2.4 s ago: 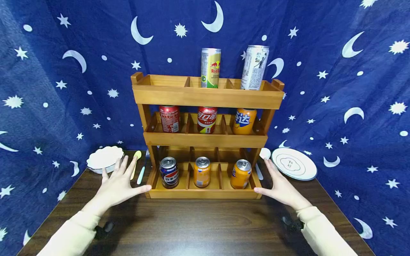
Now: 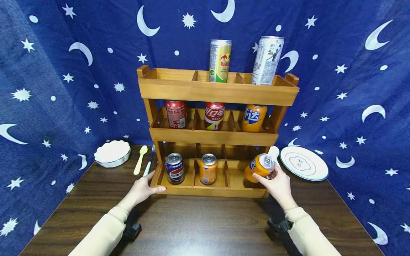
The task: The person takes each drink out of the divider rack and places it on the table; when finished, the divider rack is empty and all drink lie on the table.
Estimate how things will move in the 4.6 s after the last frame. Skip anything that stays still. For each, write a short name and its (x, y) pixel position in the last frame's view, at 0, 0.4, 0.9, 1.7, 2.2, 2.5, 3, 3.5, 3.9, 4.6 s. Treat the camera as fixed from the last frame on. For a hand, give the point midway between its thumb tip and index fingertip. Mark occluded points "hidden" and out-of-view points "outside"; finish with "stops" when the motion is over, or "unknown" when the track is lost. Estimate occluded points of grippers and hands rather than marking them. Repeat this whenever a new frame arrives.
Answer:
small orange Fanta can: (259, 168) (284, 173) (286, 183) (284, 184) stops
right hand: (259, 171) (283, 176) (287, 186) (285, 187) (294, 176) (290, 169) (245, 169) (213, 172) (204, 175) (205, 173)

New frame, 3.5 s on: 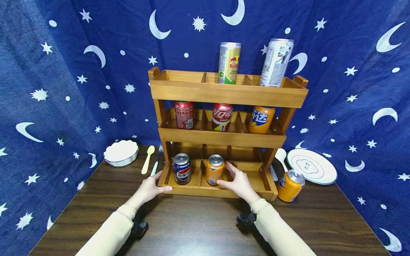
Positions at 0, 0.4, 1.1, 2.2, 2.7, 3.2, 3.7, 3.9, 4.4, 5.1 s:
small orange Fanta can: (215, 170) (215, 170) (216, 169) (293, 173) (324, 188) (319, 192) (313, 190) stops
right hand: (220, 173) (211, 175) (212, 174) (293, 185) (326, 196) (322, 197) (314, 194) (314, 194) (318, 193) (310, 173)

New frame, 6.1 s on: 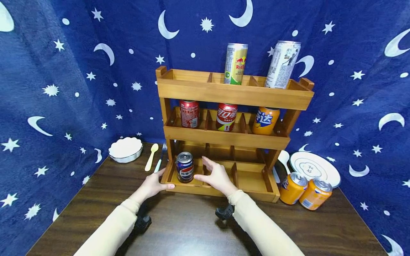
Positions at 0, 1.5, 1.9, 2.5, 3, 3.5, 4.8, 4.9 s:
blue Pepsi can: (185, 167) (191, 160) (221, 164) (284, 192) (347, 208) (353, 207) (345, 200) (345, 200)
right hand: (195, 167) (186, 164) (218, 166) (282, 196) (346, 211) (356, 209) (344, 202) (350, 201)

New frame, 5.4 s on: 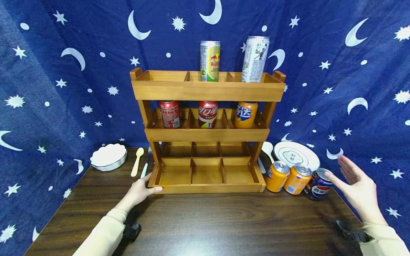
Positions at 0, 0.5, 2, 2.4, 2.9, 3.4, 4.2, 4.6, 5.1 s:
large orange Fanta can: (245, 114) (245, 114) (247, 115) (250, 114) (259, 117) (279, 118) (354, 154) (362, 181) (346, 188)
right hand: (337, 167) (280, 134) (246, 109) (251, 113) (262, 117) (285, 119) (364, 151) (374, 179) (358, 186)

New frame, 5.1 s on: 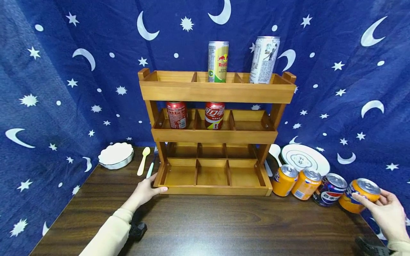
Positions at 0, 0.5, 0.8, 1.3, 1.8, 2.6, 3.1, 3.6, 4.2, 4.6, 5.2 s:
red Coca-Cola can: (215, 116) (215, 116) (215, 116) (215, 116) (215, 116) (215, 116) (215, 116) (215, 116) (218, 116) (222, 115) (237, 115)
right hand: (372, 194) (365, 194) (367, 193) (370, 191) (358, 161) (245, 117) (215, 103) (211, 102) (214, 109) (221, 114) (239, 115)

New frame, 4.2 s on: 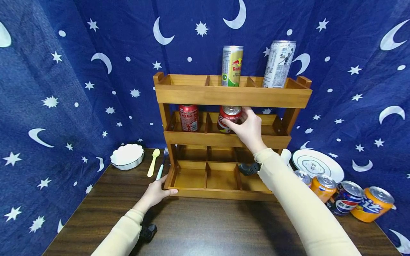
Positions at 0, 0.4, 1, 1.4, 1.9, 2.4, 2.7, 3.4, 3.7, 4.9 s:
red Coca-Cola can: (229, 119) (235, 119) (251, 119) (275, 145) (308, 191) (310, 210) (307, 210) (304, 209) (304, 209) (313, 201)
right hand: (227, 112) (235, 117) (254, 119) (285, 141) (318, 189) (319, 210) (316, 210) (313, 207) (312, 208) (213, 116)

